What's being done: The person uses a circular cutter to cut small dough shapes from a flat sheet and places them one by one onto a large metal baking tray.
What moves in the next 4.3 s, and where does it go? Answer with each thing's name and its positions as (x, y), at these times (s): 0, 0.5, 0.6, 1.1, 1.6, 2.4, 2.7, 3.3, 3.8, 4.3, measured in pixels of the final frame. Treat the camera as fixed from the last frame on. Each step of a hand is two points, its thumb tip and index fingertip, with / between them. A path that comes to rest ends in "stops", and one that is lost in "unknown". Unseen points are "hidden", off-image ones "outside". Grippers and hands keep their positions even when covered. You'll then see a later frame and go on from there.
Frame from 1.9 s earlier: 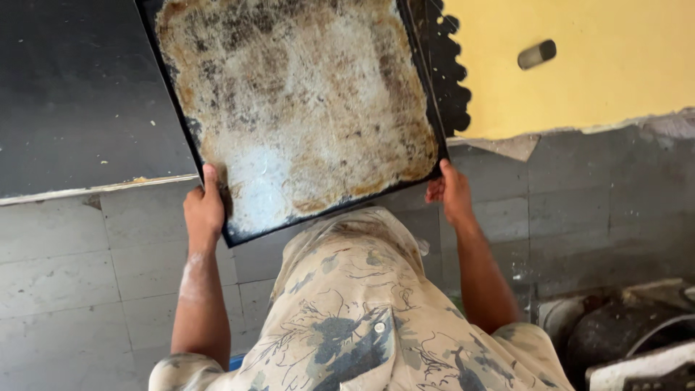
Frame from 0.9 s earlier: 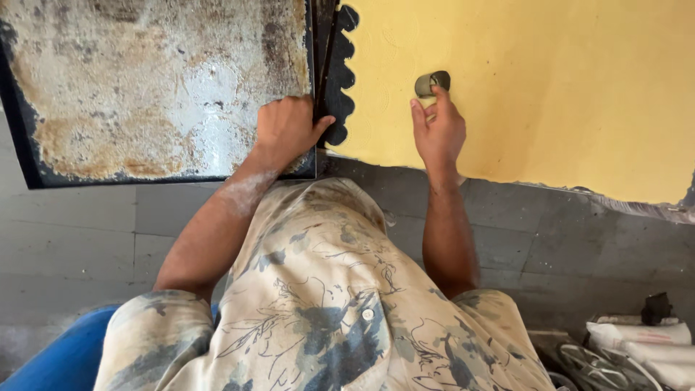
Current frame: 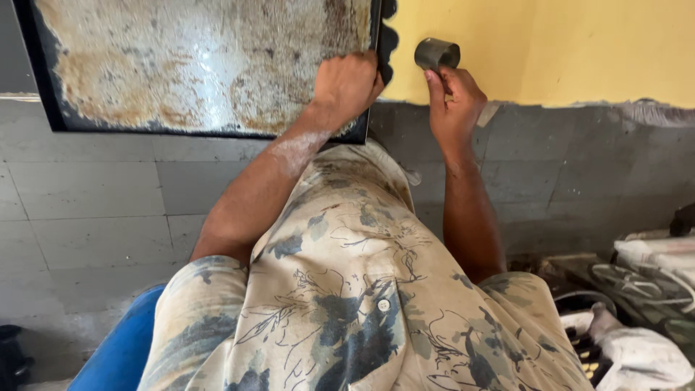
large metal baking tray: (206, 49) (193, 70) stops
round metal dough cutter: (437, 54) (401, 80) (400, 79) (420, 74) (400, 84) (406, 43) (367, 67) (375, 25) (366, 31) (352, 15)
yellow dough disc: hidden hidden hidden (410, 72) (335, 113) (335, 119) (289, 150) stops
yellow dough disc: hidden hidden hidden hidden hidden hidden hidden (318, 94) (255, 133) (255, 133)
yellow dough disc: hidden hidden hidden hidden hidden hidden hidden hidden (354, 32) (292, 68)
left hand: (373, 75)/(364, 69) (336, 87)/(318, 79) (333, 100)/(317, 95) (322, 108)/(315, 100) (333, 134)/(338, 94) (336, 131)/(341, 96) (309, 100)/(314, 55) (333, 107)/(335, 78) (304, 76)/(294, 33) (321, 79)/(315, 45)
right hand: (431, 71)/(437, 69) (395, 96)/(399, 93) (394, 94)/(399, 93) (447, 69)/(439, 72) (418, 94)/(420, 85) (413, 46)/(408, 53) (393, 89)/(392, 82) (394, 40)/(401, 39) (400, 45)/(398, 40) (381, 31)/(383, 27)

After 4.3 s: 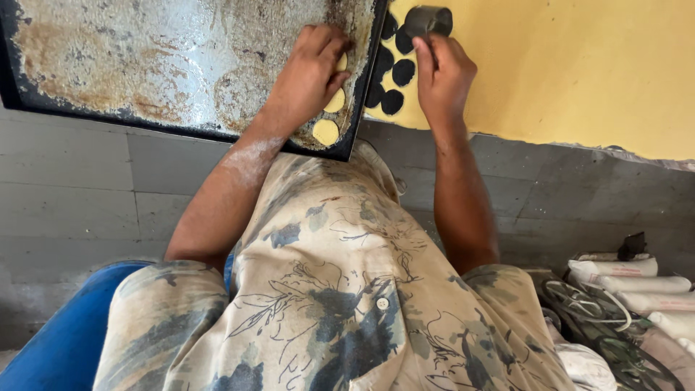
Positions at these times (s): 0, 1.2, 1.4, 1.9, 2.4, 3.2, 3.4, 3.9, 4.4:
round metal dough cutter: (428, 23) outside outside outside outside outside outside hidden hidden
yellow dough disc: (341, 62) (302, 113) stops
yellow dough disc: hidden (326, 32) (325, 33) (318, 78) stops
yellow dough disc: hidden hidden hidden hidden (335, 14) (341, 39) stops
left hand: (347, 76)/(349, 42) (336, 42)/(332, 1) (336, 42)/(338, 7) (335, 32)/outside (349, 23)/outside (341, 4)/outside (362, 12)/outside (371, 7)/outside outside
right hand: (416, 41)/(418, 38) (414, 8)/(421, 3) outside (386, 15)/(393, 6) outside (391, 15)/(401, 2) (419, 1)/outside outside outside

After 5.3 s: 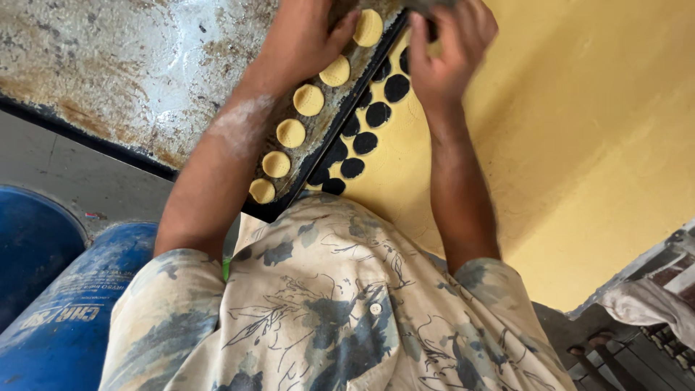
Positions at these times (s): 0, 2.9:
round metal dough cutter: (426, 4) (369, 16)
left hand: (357, 20)/outside (332, 37)/outside
right hand: (423, 15)/(432, 4) (378, 42)/(388, 32)

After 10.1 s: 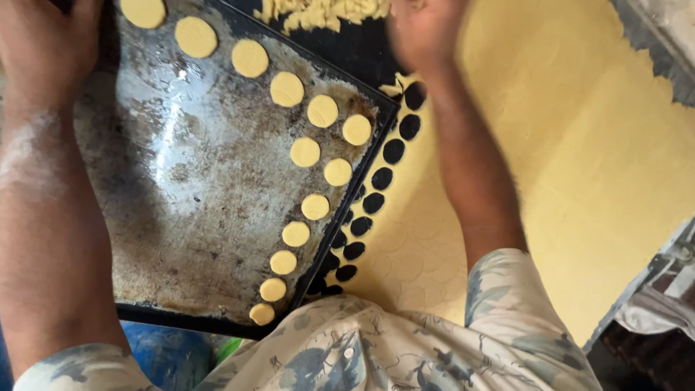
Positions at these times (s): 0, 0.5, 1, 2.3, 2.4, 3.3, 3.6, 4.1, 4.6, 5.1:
round metal dough cutter: hidden hidden hidden (369, 243) (367, 254) (343, 320) (346, 308) (331, 315) (330, 315) (251, 348)
yellow dough disc: hidden hidden hidden (180, 190) (188, 203) hidden hidden hidden hidden hidden
left hand: (84, 7)/(71, 2) (129, 60)/(90, 7) (178, 125)/(141, 81) (196, 211)/(173, 174) (213, 250)/(194, 214) (248, 333)/(249, 305) (218, 347)/(224, 324) (206, 362)/(213, 333) (235, 361)/(240, 331) (223, 364)/(231, 322)

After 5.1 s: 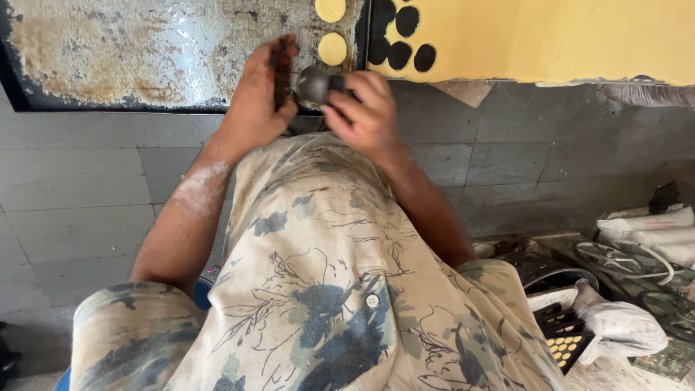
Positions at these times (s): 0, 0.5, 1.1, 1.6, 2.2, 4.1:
round metal dough cutter: (319, 85) (324, 80) (442, 30) (449, 25) (411, 25) outside
yellow dough disc: hidden hidden (303, 84) (285, 98) stops
yellow dough disc: hidden hidden hidden (430, 28) hidden (289, 77)
left hand: (294, 97)/(292, 43) (274, 89)/(284, 36) (305, 98)/(303, 74) (295, 81)/(288, 53) (301, 69)/(296, 40) (270, 15)/(251, 2)
right hand: (325, 105)/(333, 97) (328, 106)/(335, 95) (434, 44)/(436, 47) (461, 26)/(455, 35) (404, 40)/(404, 45) outside

